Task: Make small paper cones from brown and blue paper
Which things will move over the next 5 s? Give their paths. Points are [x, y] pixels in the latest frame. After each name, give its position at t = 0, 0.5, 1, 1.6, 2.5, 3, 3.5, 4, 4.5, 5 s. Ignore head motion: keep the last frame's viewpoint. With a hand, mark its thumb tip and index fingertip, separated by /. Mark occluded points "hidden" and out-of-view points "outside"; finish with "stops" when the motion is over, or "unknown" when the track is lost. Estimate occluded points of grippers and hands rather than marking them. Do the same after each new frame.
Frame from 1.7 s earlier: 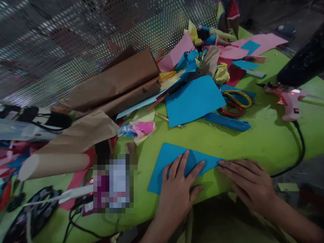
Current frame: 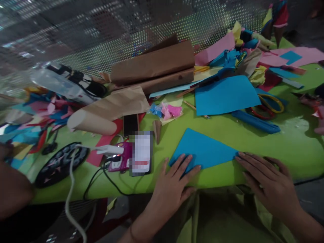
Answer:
triangular blue paper: [201, 150] [201, 150] [199, 151] [196, 151] [220, 156] [213, 166] [217, 172] [210, 167] [206, 160] [203, 158]
left hand: [195, 185]/[200, 166] [191, 188]/[195, 169] [182, 191]/[186, 173] [207, 201]/[208, 175] [212, 190]/[212, 164] [194, 160]/[206, 152] [211, 212]/[206, 173] [199, 193]/[201, 178] [192, 177]/[192, 181] [190, 174]/[190, 178]
right hand: [246, 172]/[237, 158] [212, 184]/[198, 173] [245, 172]/[235, 159] [230, 199]/[217, 194] [227, 193]/[215, 177] [235, 183]/[220, 175] [251, 171]/[228, 163] [247, 162]/[232, 162] [230, 158]/[241, 161] [225, 156]/[235, 159]

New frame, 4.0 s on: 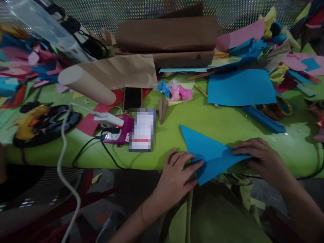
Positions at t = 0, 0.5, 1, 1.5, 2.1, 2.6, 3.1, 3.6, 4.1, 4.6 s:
triangular blue paper: [212, 155] [209, 147] [207, 146] [205, 142] [206, 142] [199, 142] [201, 144] [218, 140] [214, 136] [215, 138]
left hand: [198, 177]/[202, 163] [194, 160]/[193, 165] [191, 158]/[191, 161] [217, 179]/[220, 156] [206, 175]/[213, 158] [199, 175]/[208, 160] [178, 154]/[193, 139] [206, 136]/[204, 137] [181, 129]/[197, 112] [211, 146]/[212, 123]
right hand: [248, 156]/[233, 154] [234, 149]/[242, 154] [228, 147]/[237, 151] [233, 146]/[236, 143] [237, 168]/[231, 154] [221, 159]/[212, 153] [224, 153]/[217, 152] [235, 138]/[233, 137] [228, 149]/[217, 145] [254, 141]/[247, 130]

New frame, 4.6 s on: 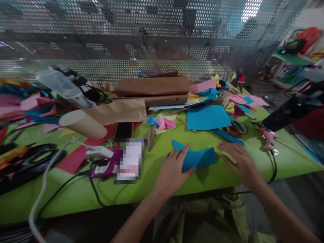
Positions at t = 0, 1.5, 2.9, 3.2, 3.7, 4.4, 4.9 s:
triangular blue paper: [195, 157] [201, 178] [194, 171] [197, 174] [198, 175] [195, 171] [191, 166]
left hand: [193, 165]/[191, 144] [188, 175]/[201, 169] [174, 192]/[183, 183] [175, 193]/[183, 184] [186, 174]/[186, 165] [184, 178]/[188, 173] [177, 182]/[181, 183]
right hand: [223, 154]/[216, 147] [228, 179]/[214, 175] [219, 174]/[213, 172] [221, 175]/[213, 172] [221, 176]/[213, 175] [220, 176]/[213, 174] [214, 171]/[210, 165]

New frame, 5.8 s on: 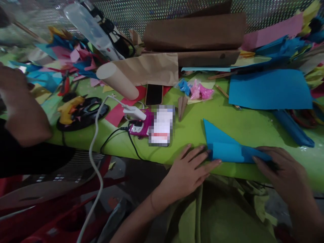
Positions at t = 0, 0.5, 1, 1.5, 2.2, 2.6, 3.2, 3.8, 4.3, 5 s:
triangular blue paper: [227, 147] [228, 146] [227, 146] [227, 145] [227, 146] [226, 144] [225, 144] [233, 144] [228, 144] [231, 144]
blue utility knife: [294, 128] [294, 128] [294, 128] [294, 128] [294, 128] [294, 128] [294, 128] [289, 126] [307, 149] [295, 171]
left hand: [207, 173]/[219, 162] [206, 170]/[217, 158] [207, 169]/[217, 158] [208, 172]/[216, 158] [199, 167]/[208, 157] [220, 184]/[229, 165] [220, 178]/[225, 162] [232, 154]/[238, 137] [230, 154]/[242, 140] [239, 159]/[238, 158]
right hand: [255, 158]/[255, 154] [262, 158]/[263, 159] [258, 154]/[261, 157] [246, 172]/[236, 161] [240, 175]/[231, 161] [240, 174]/[231, 162] [255, 175]/[251, 159] [289, 131]/[295, 119] [316, 161]/[309, 147] [310, 180]/[292, 161]

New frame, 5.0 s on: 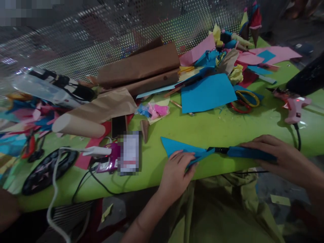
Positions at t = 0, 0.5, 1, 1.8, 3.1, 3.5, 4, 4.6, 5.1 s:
triangular blue paper: [187, 151] [190, 148] [185, 148] hidden [191, 153] [191, 154] [191, 155] [181, 152] [186, 142]
blue utility knife: [247, 153] [246, 152] [245, 155] [238, 162] [219, 175] [209, 179] [195, 189] [223, 115] [221, 116]
left hand: [195, 162]/[196, 161] [188, 155]/[198, 145] [199, 166]/[207, 151] unknown
right hand: [260, 157]/[241, 146] [255, 155]/[238, 145] [250, 158]/[237, 146] [244, 167]/[231, 154] [227, 180]/[214, 166] [216, 185]/[205, 171] [204, 192]/[192, 181] [226, 120]/[224, 108] [199, 115]/[202, 113]

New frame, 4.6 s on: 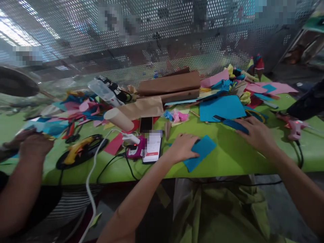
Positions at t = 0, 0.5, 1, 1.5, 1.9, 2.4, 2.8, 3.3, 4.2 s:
triangular blue paper: [196, 151] [205, 140] [198, 127] [197, 126] [199, 125] [207, 126] [203, 124] [205, 126] [202, 123]
blue paper offcut strip: hidden [217, 125] [224, 108] [218, 104] stops
left hand: [200, 156]/[201, 140] [214, 133]/[208, 134] [195, 116]/[194, 121] [192, 116]/[192, 122] [195, 118]/[194, 123] [198, 120]/[196, 126] [196, 118]/[191, 126] [205, 121]/[202, 126] [199, 118]/[196, 125]
right hand: [237, 129]/[235, 120] [218, 120]/[219, 120] [232, 101]/[235, 90] [206, 128]/[211, 132] [210, 124]/[212, 127] [213, 118]/[218, 118] [218, 112]/[219, 112] [211, 123]/[218, 125] [212, 121]/[217, 126]

